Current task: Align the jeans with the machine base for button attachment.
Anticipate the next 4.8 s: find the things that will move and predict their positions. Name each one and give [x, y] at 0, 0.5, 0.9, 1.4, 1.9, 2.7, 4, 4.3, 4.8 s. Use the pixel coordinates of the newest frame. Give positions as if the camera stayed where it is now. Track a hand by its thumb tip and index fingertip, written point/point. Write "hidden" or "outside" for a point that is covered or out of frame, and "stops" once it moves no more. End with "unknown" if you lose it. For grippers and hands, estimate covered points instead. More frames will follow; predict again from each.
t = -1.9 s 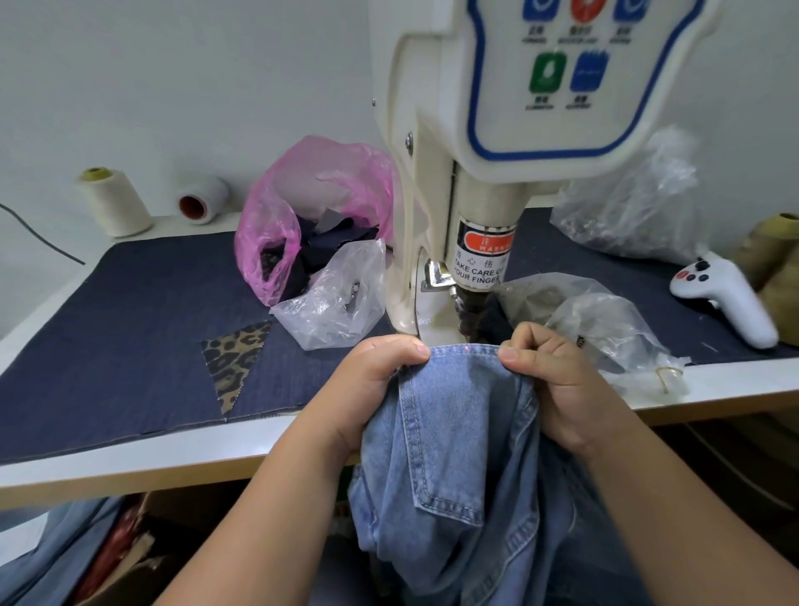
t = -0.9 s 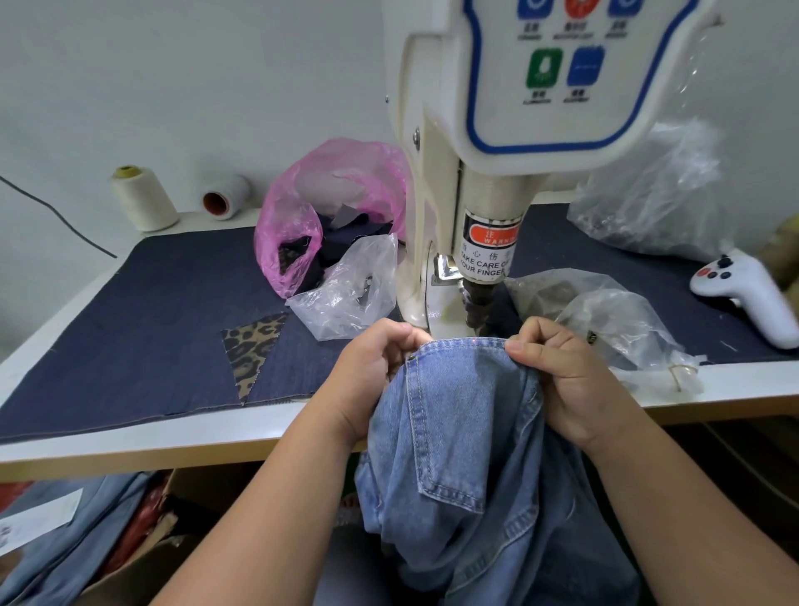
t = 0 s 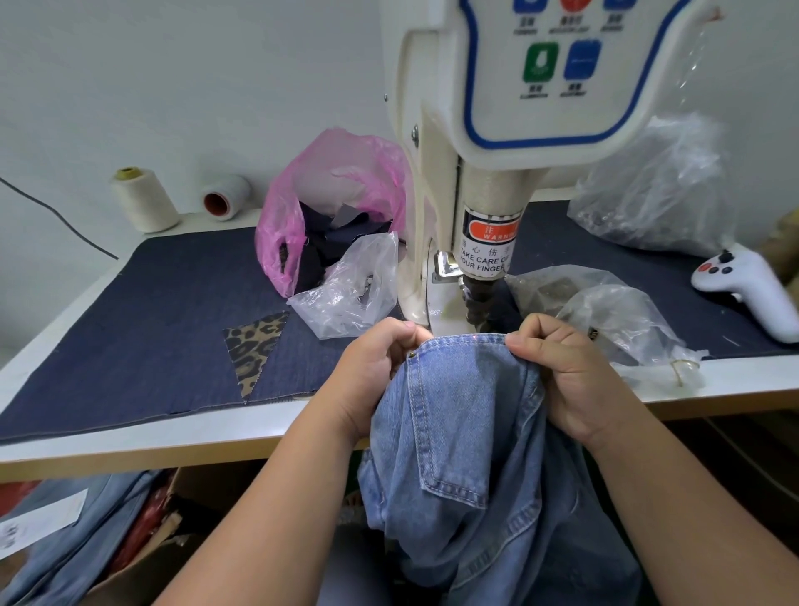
left hand: [418, 330]/[440, 359] [417, 331]/[439, 358] [417, 331]/[438, 358] [415, 333]/[437, 359] [434, 340]/[439, 341] [435, 338]/[442, 350] [433, 341]/[440, 339] [434, 341]/[445, 356] [435, 339]/[440, 341]

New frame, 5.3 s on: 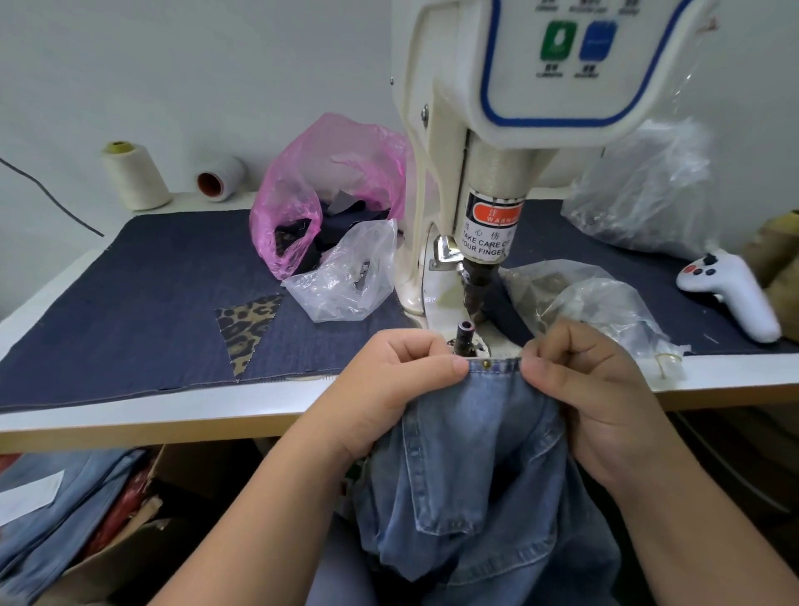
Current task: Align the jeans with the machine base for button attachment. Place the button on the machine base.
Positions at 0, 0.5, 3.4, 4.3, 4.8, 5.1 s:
light blue denim jeans: [474, 481] [491, 548] [208, 357] [185, 315] stops
left hand: [470, 367]/[432, 387] [486, 425]/[479, 439] [199, 207]/[167, 172] [355, 275]/[359, 275] [353, 275]/[359, 276] [348, 277]/[354, 275]
right hand: [513, 370]/[556, 378] [535, 426]/[583, 441] [395, 435]/[382, 402] [594, 328]/[590, 342] [585, 326]/[585, 342] [582, 330]/[580, 346]

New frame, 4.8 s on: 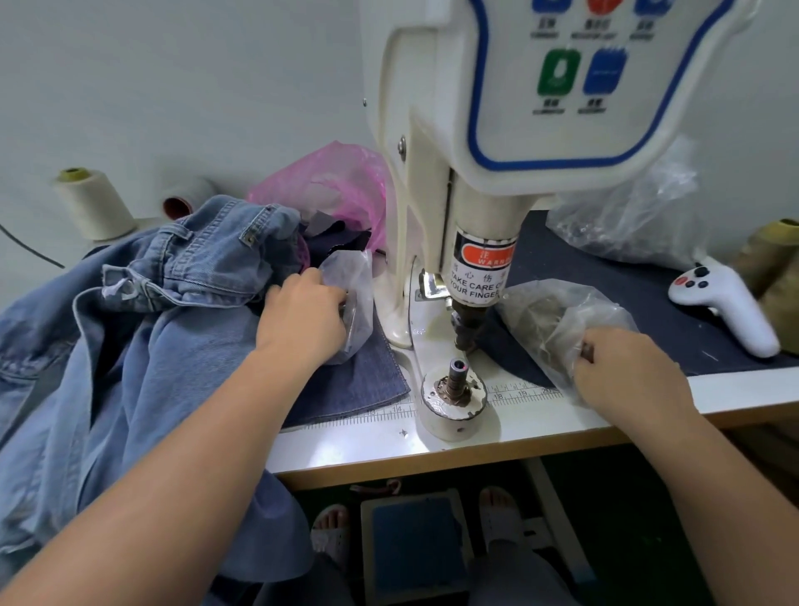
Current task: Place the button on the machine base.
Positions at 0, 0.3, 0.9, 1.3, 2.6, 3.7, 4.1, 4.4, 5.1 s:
small metal button part: hidden hidden hidden hidden [372, 302] [463, 359] [464, 360] [458, 366] [458, 366]
left hand: [334, 304]/[342, 303] [330, 307]/[336, 303] [331, 306]/[333, 297] [328, 300]/[322, 293] [364, 298]/[373, 297] [456, 360]/[462, 366] [463, 357]/[472, 358] [424, 338]/[434, 334] [350, 317]/[364, 313]
right hand: [583, 350]/[586, 369] [581, 355]/[580, 372] [578, 364]/[578, 376] [576, 371]/[578, 379] [580, 355]/[585, 373] [579, 355]/[585, 372] [579, 355]/[585, 373] [580, 354]/[585, 374] [583, 369]/[588, 366]

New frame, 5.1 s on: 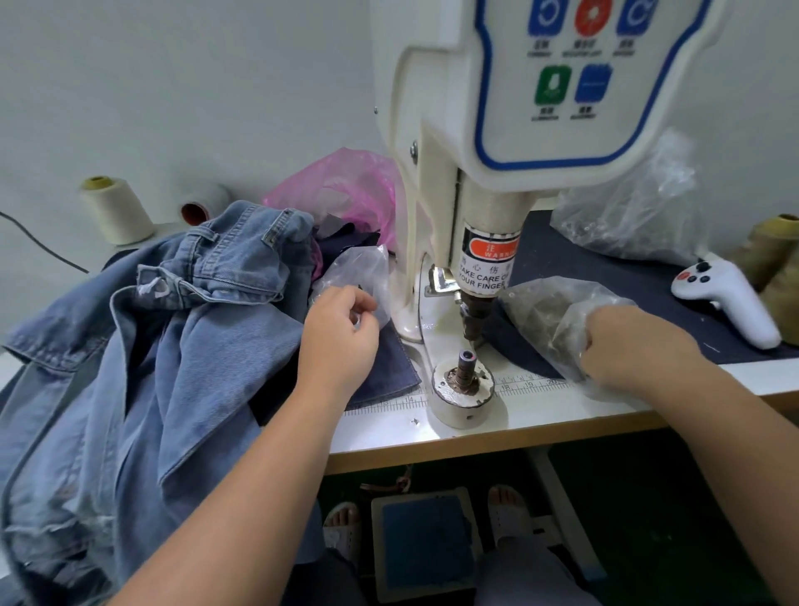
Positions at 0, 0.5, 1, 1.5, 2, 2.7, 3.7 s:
small metal button part: hidden [597, 329] [478, 348] [478, 343] [481, 338] [471, 341] hidden
right hand: [587, 361]/[592, 359] [601, 330]/[600, 339] [474, 348]/[492, 346] [478, 351]/[489, 346] [480, 353]/[491, 343] [467, 347]/[495, 341] [485, 361]/[517, 359]

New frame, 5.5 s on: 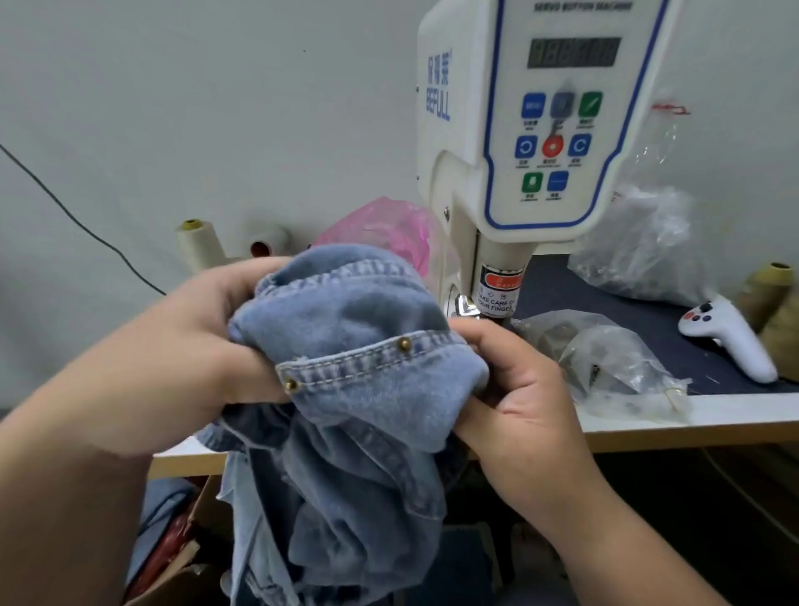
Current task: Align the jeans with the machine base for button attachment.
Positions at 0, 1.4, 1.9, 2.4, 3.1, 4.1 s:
light blue denim jeans: [356, 419] [654, 501] [456, 483] [451, 504] [458, 541] [502, 484]
left hand: [334, 396]/[355, 288] [587, 519]/[594, 448] [376, 398]/[390, 370] [438, 454]/[461, 395] [515, 475]/[516, 468] [496, 442]/[510, 428]

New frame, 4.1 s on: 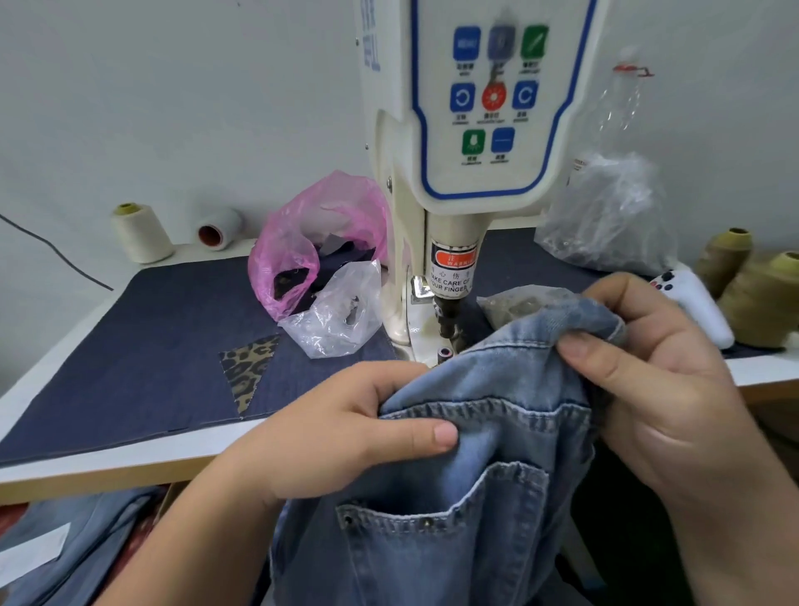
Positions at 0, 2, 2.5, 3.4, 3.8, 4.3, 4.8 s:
light blue denim jeans: [456, 481] [480, 525] [499, 515] [475, 492] [510, 497] [566, 464] [488, 428]
left hand: [448, 437]/[466, 418] [492, 472]/[466, 437] [469, 531]/[504, 455] [424, 350]/[386, 354] [487, 375]/[456, 348] [528, 508]/[519, 462] [409, 371]/[390, 384]
right hand: [588, 351]/[579, 328] [465, 475]/[432, 446] [543, 384]/[506, 388] [512, 531]/[439, 415] [556, 445]/[516, 398] [581, 352]/[501, 351] [566, 324]/[570, 314]

